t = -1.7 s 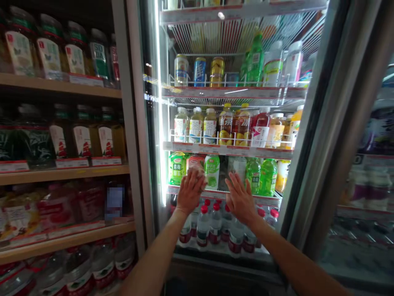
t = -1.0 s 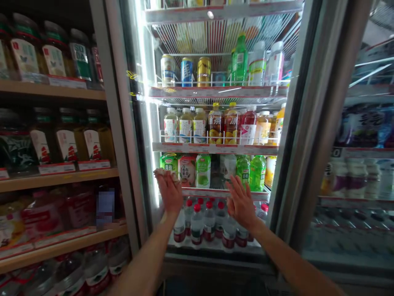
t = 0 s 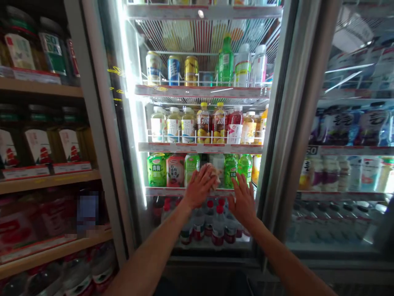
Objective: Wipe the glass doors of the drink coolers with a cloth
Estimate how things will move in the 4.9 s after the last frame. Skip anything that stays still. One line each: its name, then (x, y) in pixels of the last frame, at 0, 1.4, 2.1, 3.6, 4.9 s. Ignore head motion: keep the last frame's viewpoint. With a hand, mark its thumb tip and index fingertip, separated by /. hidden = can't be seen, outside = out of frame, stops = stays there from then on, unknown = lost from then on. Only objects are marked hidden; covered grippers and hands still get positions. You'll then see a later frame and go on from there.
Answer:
small pale cleaning cloth: (211, 175) (260, 147) (235, 182) (155, 161) (172, 156)
left hand: (206, 181)/(212, 172) (255, 162)/(260, 155) (233, 187)/(241, 182) (165, 172)/(165, 159) (169, 165)/(170, 153)
right hand: (233, 193)/(233, 176) (260, 197)/(267, 181) (253, 194)/(258, 177) (212, 174)/(206, 159) (212, 176)/(206, 161)

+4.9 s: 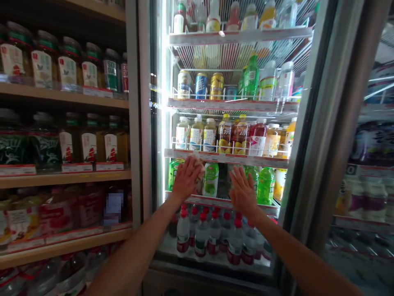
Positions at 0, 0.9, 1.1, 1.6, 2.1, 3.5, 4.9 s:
small pale cleaning cloth: (195, 164) (190, 148) (205, 151) (219, 156) (203, 149) (289, 144) (269, 198)
left hand: (191, 172)/(194, 160) (197, 159)/(200, 147) (203, 161)/(207, 150) (216, 162)/(219, 149) (198, 170)/(191, 153) (204, 172)/(192, 154) (198, 198)/(196, 182)
right hand: (234, 188)/(229, 171) (235, 190)/(228, 174) (235, 190)/(229, 174) (227, 176)/(225, 161) (204, 160)/(200, 149) (268, 159)/(276, 142) (261, 201)/(261, 187)

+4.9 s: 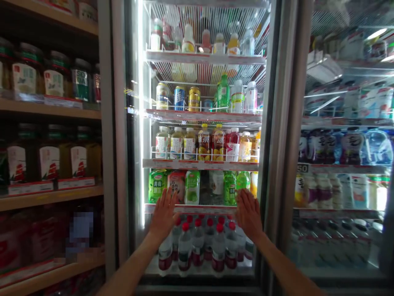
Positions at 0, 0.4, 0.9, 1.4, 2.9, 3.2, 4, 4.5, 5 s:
small pale cleaning cloth: (244, 199) (247, 209) (218, 180) (193, 175) (196, 196) (211, 178) (247, 165) (228, 140) (219, 131)
left hand: (179, 208)/(177, 192) (179, 209)/(177, 193) (170, 208)/(168, 193) (153, 207)/(148, 192) (168, 214)/(169, 197) (181, 204)/(181, 187) unknown
right hand: (238, 203)/(237, 190) (242, 209)/(241, 195) (219, 194)/(214, 182) (193, 195)/(185, 183) (199, 206)/(188, 195) (210, 194)/(204, 182) (244, 169)/(245, 155) (224, 153)/(220, 139) (213, 139)/(213, 123)

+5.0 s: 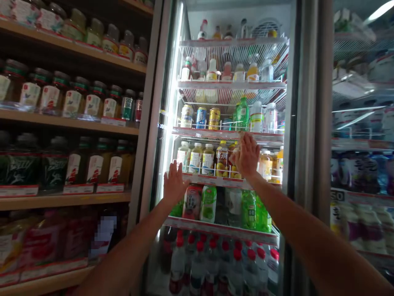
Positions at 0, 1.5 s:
small pale cleaning cloth: (241, 150) (161, 200)
left hand: (188, 178)/(181, 163) (137, 212)/(137, 197)
right hand: (234, 157)/(234, 142) (166, 214)/(156, 205)

